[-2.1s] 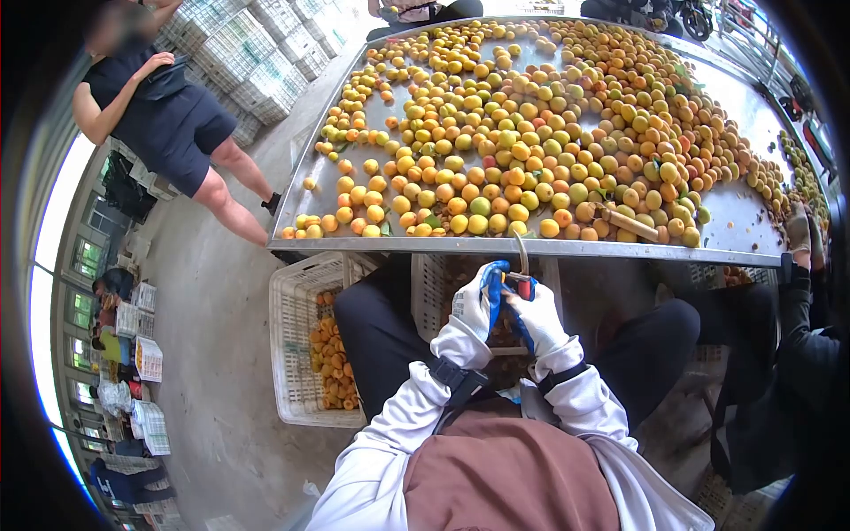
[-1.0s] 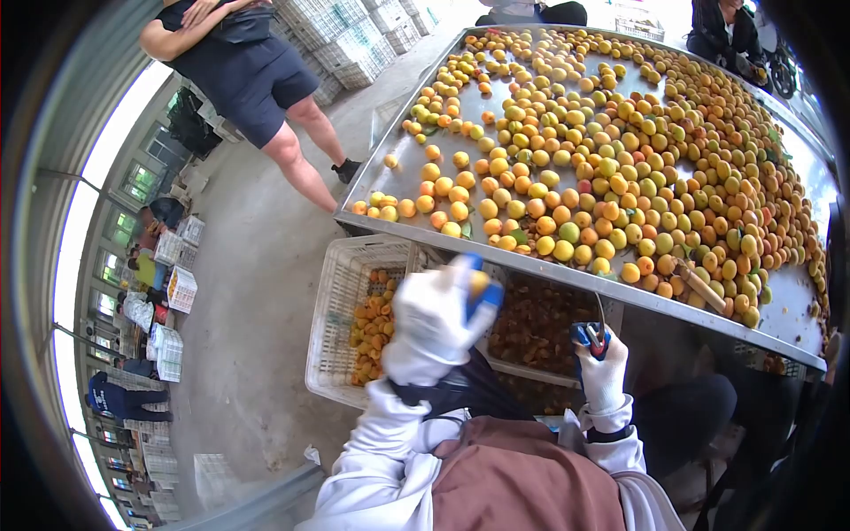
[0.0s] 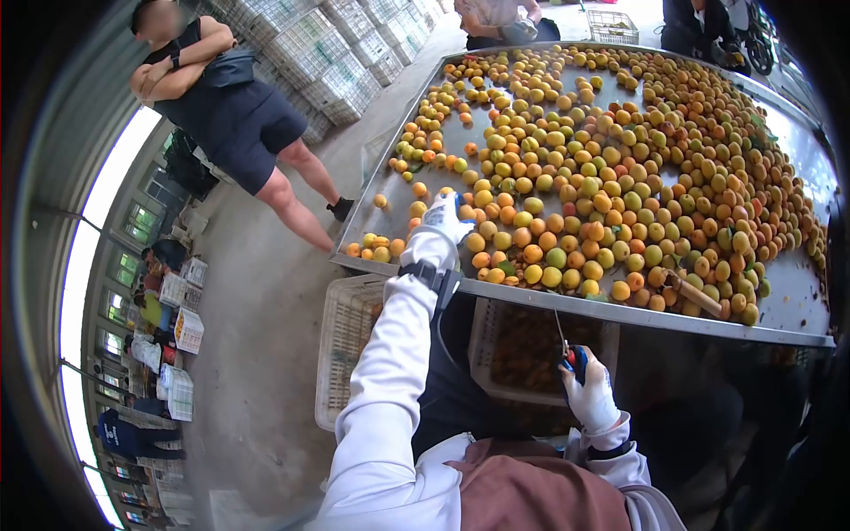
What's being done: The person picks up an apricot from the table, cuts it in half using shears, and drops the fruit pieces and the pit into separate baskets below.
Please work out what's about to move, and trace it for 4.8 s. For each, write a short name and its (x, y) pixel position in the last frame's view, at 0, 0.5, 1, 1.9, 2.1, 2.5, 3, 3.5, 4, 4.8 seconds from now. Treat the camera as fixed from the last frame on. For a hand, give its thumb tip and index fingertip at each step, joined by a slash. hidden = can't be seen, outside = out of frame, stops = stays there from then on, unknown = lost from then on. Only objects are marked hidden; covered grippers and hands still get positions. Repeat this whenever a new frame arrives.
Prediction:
curved knife with red and black handle: (566, 350) (575, 362) (581, 377) (596, 363) (595, 367) (586, 364) (579, 368) (613, 349) (616, 351) (573, 357)
yellow-orange apricot: (446, 195) (548, 321) (562, 336) (596, 342) (591, 342) (589, 334) (583, 337) (587, 369) (590, 366) (550, 349)
left hand: (467, 223)/(457, 200) (555, 336)/(553, 291) (567, 360)/(572, 318) (599, 343)/(606, 335) (597, 353)/(601, 313) (590, 327)/(600, 335) (578, 326)/(590, 335) (593, 385)/(588, 344) (598, 381)/(594, 350) (530, 324)/(569, 334)
right hand: (564, 367)/(568, 352) (568, 377)/(566, 369) (573, 392)/(570, 388) (581, 373)/(575, 366) (579, 376)/(575, 373) (574, 374)/(569, 364) (567, 375)/(559, 380) (609, 356)/(591, 353) (604, 354)/(587, 353) (562, 367)/(569, 351)

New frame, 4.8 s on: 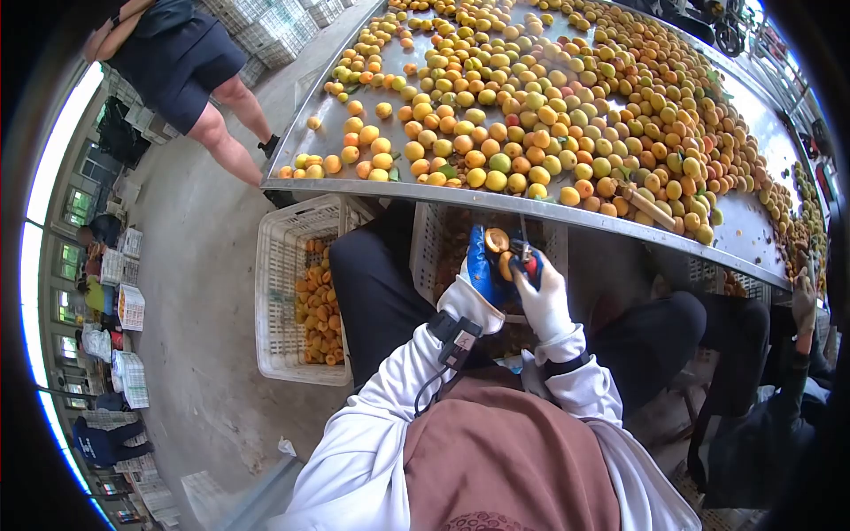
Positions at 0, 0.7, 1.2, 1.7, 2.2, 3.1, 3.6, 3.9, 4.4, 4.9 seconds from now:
curved knife with red and black handle: (527, 256) (642, 267) (642, 274) (631, 252) (608, 253) (565, 259) (538, 255) (527, 256) (530, 261) (539, 265)
yellow-orange apricot: (501, 252) (561, 279) (561, 281) (549, 277) (525, 228) (476, 209) hidden hidden hidden hidden
yellow-orange apricot: (349, 154) (349, 154) (349, 154) (349, 154) (349, 154) (349, 154) (383, 159) (412, 165) (481, 181) (520, 215)
left hand: (477, 227)/(520, 236) (554, 260)/(567, 281) (553, 262)/(563, 276) (541, 255)/(553, 271) (509, 215)/(529, 222) (466, 213)/(463, 187) (365, 150)/(350, 143) (387, 148)/(385, 141) (472, 180)/(478, 155) (522, 224)/(510, 176)
right hand: (517, 267)/(522, 251) (634, 246)/(617, 250) (632, 256)/(613, 252) (623, 231)/(608, 251) (590, 239)/(578, 254) (536, 264)/(535, 256) (526, 264)/(535, 268) (520, 268)/(527, 255) (524, 275)/(517, 266) (528, 276)/(523, 272)

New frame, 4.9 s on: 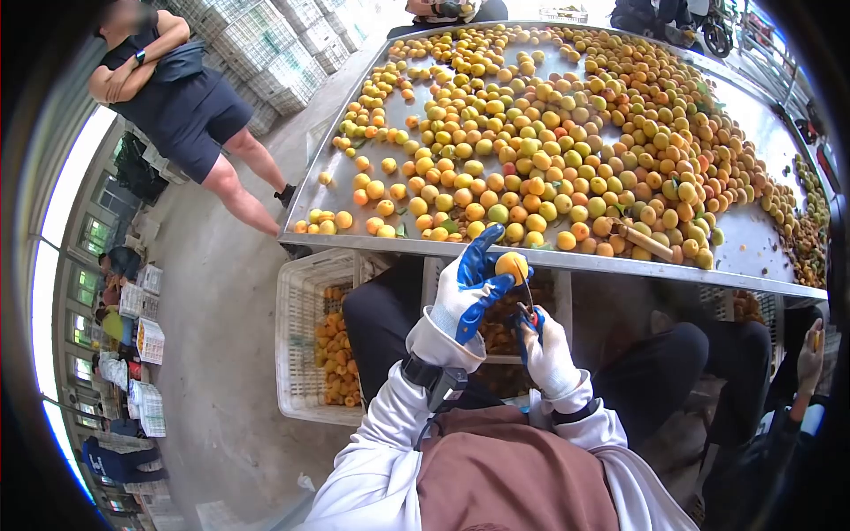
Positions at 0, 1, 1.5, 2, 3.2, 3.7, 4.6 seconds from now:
curved knife with red and black handle: (533, 313) (539, 306) (529, 311) (551, 291) (606, 287) (601, 295) (571, 291)
yellow-orange apricot: (511, 268) (533, 275) (519, 274) (525, 311) (532, 328) (535, 333) (493, 296)
left hand: (511, 279)/(500, 232) (540, 277)/(541, 272) (512, 269)/(528, 267) (540, 320)/(537, 299) (527, 309)/(540, 320) (537, 310)/(541, 320) (486, 278)/(497, 296)
right hand: (522, 324)/(518, 320) (525, 315)/(516, 309) (521, 316)/(514, 317) (544, 298)/(531, 295) (588, 275)/(574, 279) (585, 283)/(567, 286) (553, 281)/(546, 298)

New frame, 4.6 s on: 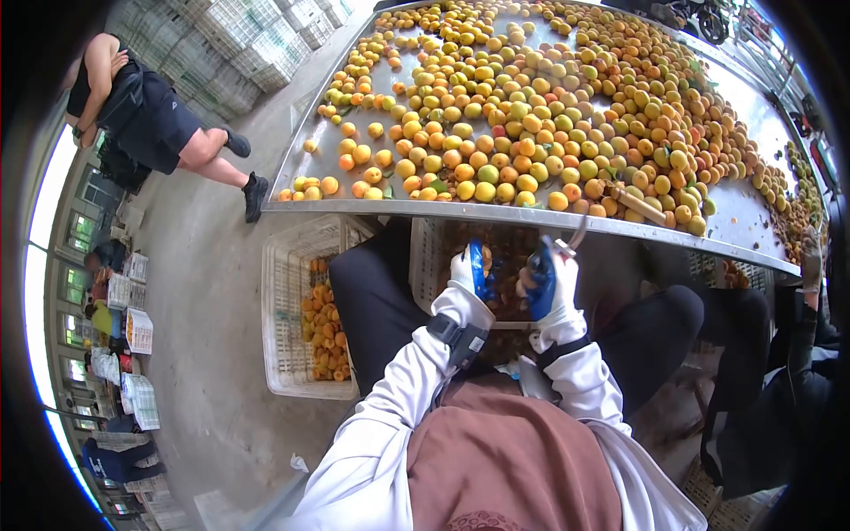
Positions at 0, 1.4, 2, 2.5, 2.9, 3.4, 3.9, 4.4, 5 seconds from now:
curved knife with red and black handle: (566, 250) (530, 250) (514, 260) (500, 265) (503, 267) (521, 264) (526, 270) (536, 267) (538, 267)
yellow-orange apricot: (361, 154) (361, 154) (361, 154) (384, 161) (410, 171) (462, 191) (498, 213) (523, 227) (534, 233)
left hand: (476, 239)/(488, 257) (508, 268)/(502, 240) (310, 229)/(298, 213) (363, 153)/(359, 130) (367, 149)/(365, 133) (456, 196)/(460, 162) (499, 223)/(489, 168) (520, 235)/(515, 189) (530, 229)/(539, 230)
right hand: (547, 238)/(540, 256) (506, 264)/(500, 260) (505, 268)/(508, 261) (497, 279)/(503, 267) (500, 283)/(503, 269) (514, 280)/(509, 271) (520, 283)/(518, 278) (530, 276)/(521, 274) (527, 274)/(522, 269)

